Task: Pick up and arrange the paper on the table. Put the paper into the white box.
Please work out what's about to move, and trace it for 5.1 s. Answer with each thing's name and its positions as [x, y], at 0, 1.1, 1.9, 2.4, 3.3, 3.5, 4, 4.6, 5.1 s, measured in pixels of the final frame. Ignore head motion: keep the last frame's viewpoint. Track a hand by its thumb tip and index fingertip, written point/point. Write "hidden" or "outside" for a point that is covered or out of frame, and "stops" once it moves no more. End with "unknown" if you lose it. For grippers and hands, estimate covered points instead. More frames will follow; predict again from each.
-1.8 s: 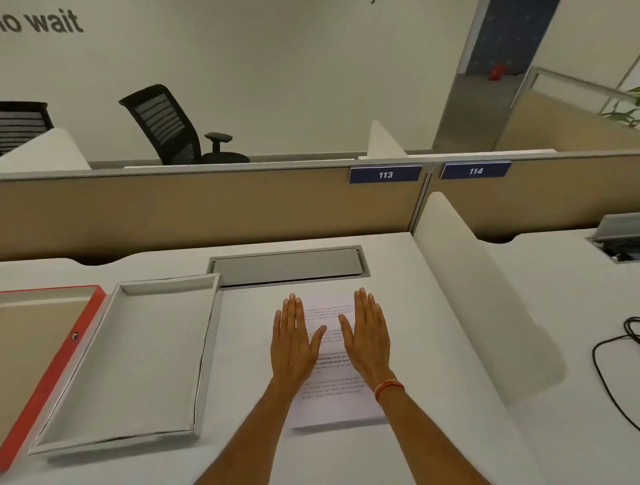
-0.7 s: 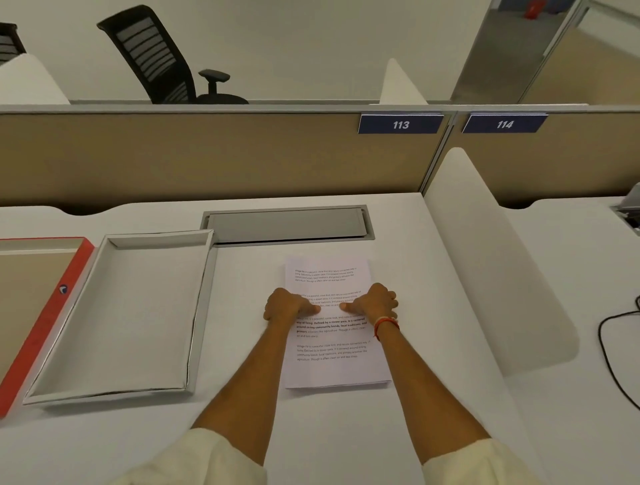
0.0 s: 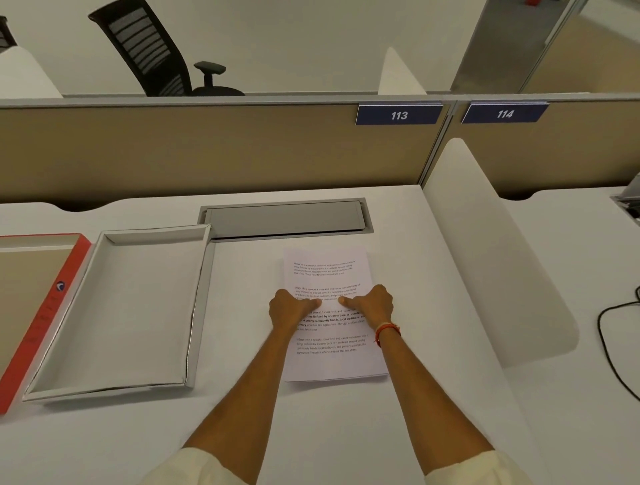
stack of printed paper: [331, 311] [331, 270] [328, 260] [312, 283] [132, 307] [104, 309] [105, 305] [120, 300] [122, 300]
left hand: [319, 300]/[298, 298] [311, 269]/[288, 258] [313, 261]/[284, 244] [297, 268]/[277, 256] [123, 296]/[107, 287] [100, 302]/[83, 290] [97, 299]/[90, 284] [108, 295]/[102, 284] [110, 293]/[101, 280]
right hand: [336, 299]/[358, 299] [344, 269]/[376, 257] [339, 263]/[372, 252] [328, 266]/[356, 253] [154, 290]/[191, 275] [129, 294]/[167, 278] [133, 290]/[165, 278] [148, 288]/[176, 277] [150, 287]/[176, 276]

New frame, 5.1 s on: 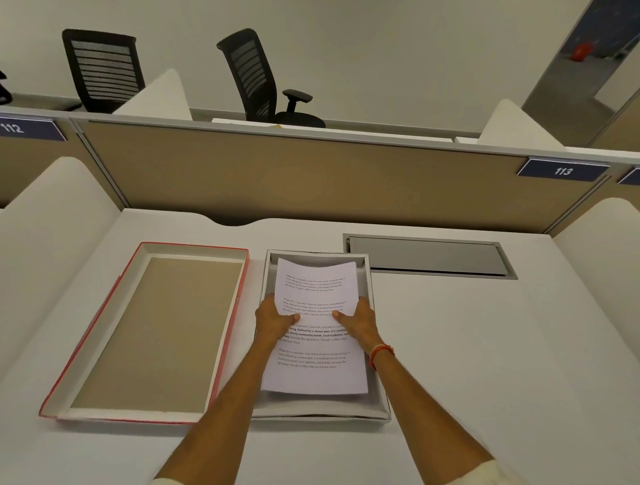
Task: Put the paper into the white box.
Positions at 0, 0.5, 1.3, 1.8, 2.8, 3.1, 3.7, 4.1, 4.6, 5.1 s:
left hand: [301, 315]/[285, 300] [301, 318]/[283, 303] [299, 322]/[272, 302] [301, 323]/[274, 302] [325, 389]/[324, 376] [324, 405]/[327, 384] [322, 408]/[327, 387] [320, 410]/[327, 390] [290, 392]/[299, 382] [111, 328]/[107, 310]
right hand: [333, 313]/[350, 304] [334, 318]/[351, 303] [342, 325]/[353, 311] [342, 326]/[356, 307] [336, 267]/[326, 263] [332, 264]/[322, 265] [328, 262]/[319, 268] [327, 262]/[318, 269] [318, 254]/[308, 254] [243, 319]/[247, 297]

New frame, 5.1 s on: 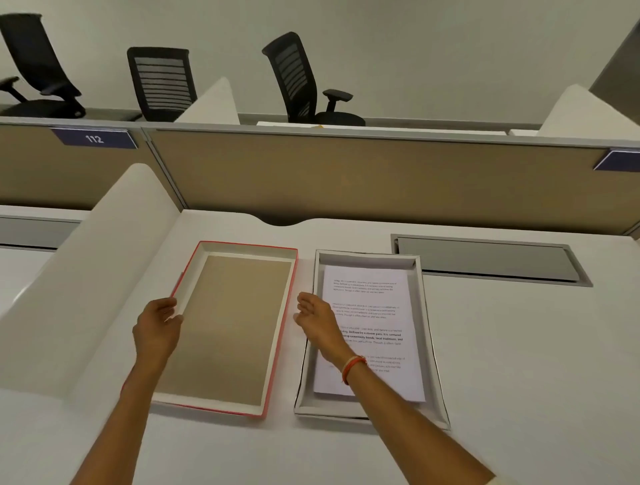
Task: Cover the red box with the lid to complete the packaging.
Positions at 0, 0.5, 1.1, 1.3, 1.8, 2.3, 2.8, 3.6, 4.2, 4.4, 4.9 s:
red box lid: [227, 324] [226, 324] [216, 316] [212, 318] [249, 319] [274, 317] [368, 334] stops
left hand: [180, 321]/[176, 304] [157, 344]/[152, 329] [129, 320]/[134, 302] [143, 302]/[146, 294] [219, 299]/[206, 287] [232, 308]/[249, 301] [305, 298]/[315, 295] [320, 306]/[309, 287] [317, 304]/[307, 286] [318, 305]/[305, 285] [352, 317]/[335, 287]
right hand: [297, 318]/[300, 296] [264, 355]/[272, 332] [256, 331]/[268, 315] [204, 290]/[216, 287] [211, 265]/[221, 262] [311, 267]/[303, 266] [437, 306]/[433, 298] [435, 324]/[432, 317] [430, 316]/[429, 312] [429, 316]/[430, 312] [401, 324]/[421, 298]

